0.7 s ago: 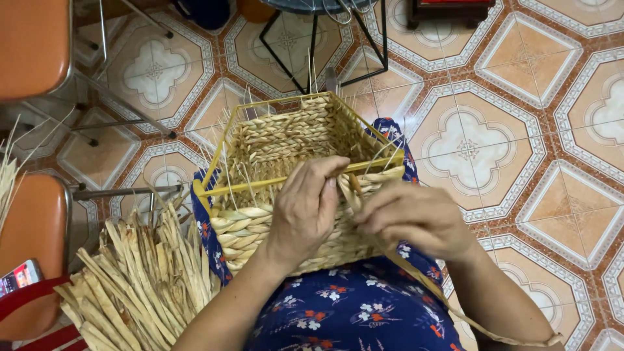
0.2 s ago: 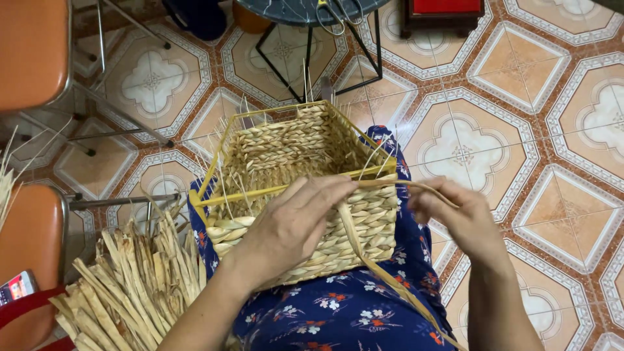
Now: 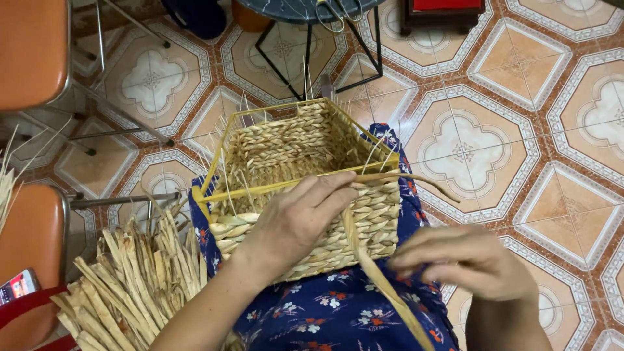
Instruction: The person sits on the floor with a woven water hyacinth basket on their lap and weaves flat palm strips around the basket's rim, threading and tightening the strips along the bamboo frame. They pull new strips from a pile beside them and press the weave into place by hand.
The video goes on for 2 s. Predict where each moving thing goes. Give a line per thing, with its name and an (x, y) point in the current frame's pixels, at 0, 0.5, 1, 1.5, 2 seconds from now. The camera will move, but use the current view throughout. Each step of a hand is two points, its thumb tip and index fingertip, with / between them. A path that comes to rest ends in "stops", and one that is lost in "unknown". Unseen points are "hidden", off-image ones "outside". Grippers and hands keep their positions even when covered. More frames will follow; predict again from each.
long pale water hyacinth strip: (384, 285) (467, 161) (465, 141) (413, 177) (396, 174)
short brown water hyacinth strip: (408, 176) (398, 183) (398, 184) (399, 186) (388, 187)
left hand: (334, 211)/(355, 185) (347, 183)/(351, 165) (347, 169)/(350, 160) (361, 174)/(367, 165) (356, 170)/(358, 159)
right hand: (419, 257)/(399, 248) (410, 185)/(401, 175) (367, 194)/(364, 183) (420, 185)/(425, 174) (406, 200)/(404, 187)

